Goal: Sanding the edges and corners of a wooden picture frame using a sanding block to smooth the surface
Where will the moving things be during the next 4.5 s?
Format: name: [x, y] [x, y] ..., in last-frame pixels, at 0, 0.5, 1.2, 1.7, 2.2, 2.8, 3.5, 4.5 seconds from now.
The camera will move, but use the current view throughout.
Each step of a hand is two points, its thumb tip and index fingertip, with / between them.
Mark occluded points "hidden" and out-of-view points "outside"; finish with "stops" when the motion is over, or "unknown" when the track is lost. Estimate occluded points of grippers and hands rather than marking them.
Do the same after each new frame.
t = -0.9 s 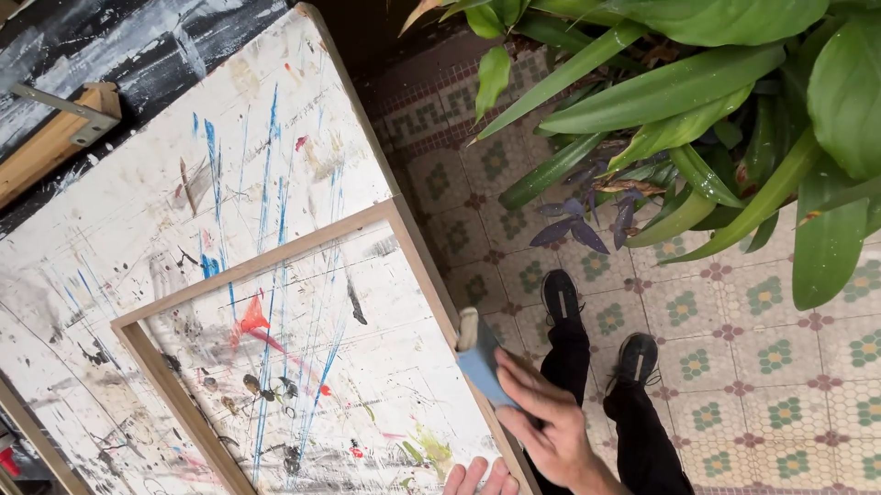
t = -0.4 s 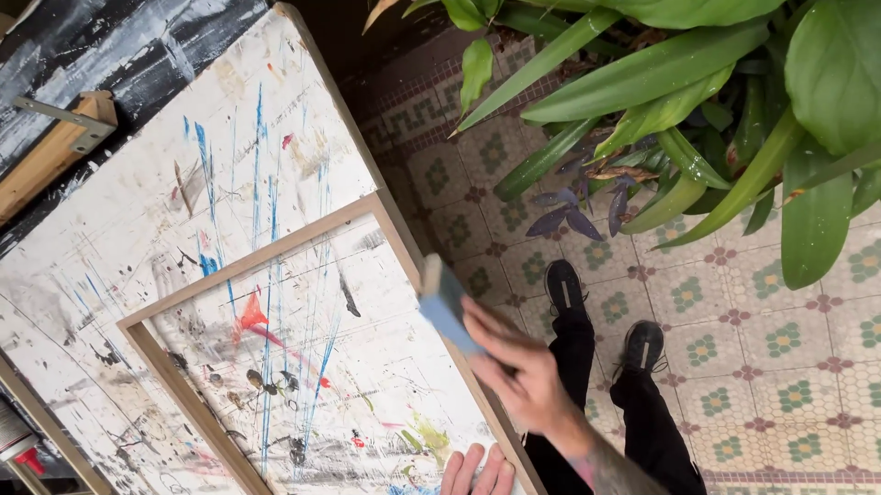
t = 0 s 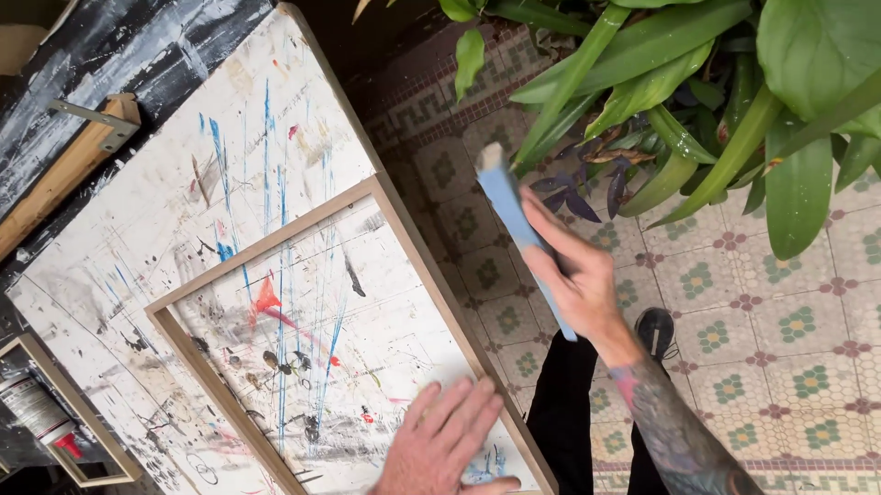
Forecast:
blue sanding block: [520, 231] [643, 403] outside outside outside [451, 399] [471, 370] outside
light wooden picture frame: [351, 374] [368, 375] [360, 380] [350, 376] [365, 404] [322, 392] [311, 410] [385, 429]
left hand: [517, 486]/[500, 400] [431, 292]/[419, 215] outside/[514, 430] [325, 322]/[286, 273] [236, 323]/[228, 311] [256, 415]/[246, 415] outside/[426, 470] outside/[521, 435]
right hand: [527, 259]/[528, 217] [642, 408]/[655, 367] outside/[741, 451] outside outside [436, 427]/[431, 314] [455, 365]/[444, 294] outside/[577, 471]

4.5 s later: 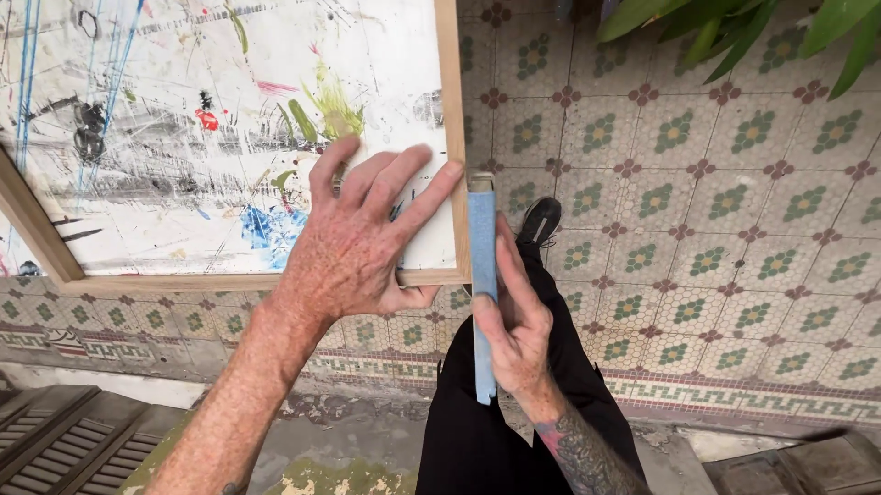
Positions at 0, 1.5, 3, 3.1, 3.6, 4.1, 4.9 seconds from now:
blue sanding block: [483, 286] [469, 170] [453, 100] [469, 268] [459, 216] outside outside
light wooden picture frame: [234, 89] [259, 151] [242, 83] [223, 54] [192, 18] outside outside
left hand: [456, 303]/[452, 166] [445, 311]/[443, 157] [443, 304]/[438, 159] [442, 305]/[437, 157] [435, 300]/[427, 157] [434, 297]/[428, 176] [430, 291]/[429, 183]
right hand: [479, 299]/[500, 240] [467, 150]/[484, 87] [460, 157]/[480, 97] [469, 277]/[485, 234] [454, 228]/[469, 180] [440, 56]/outside outside

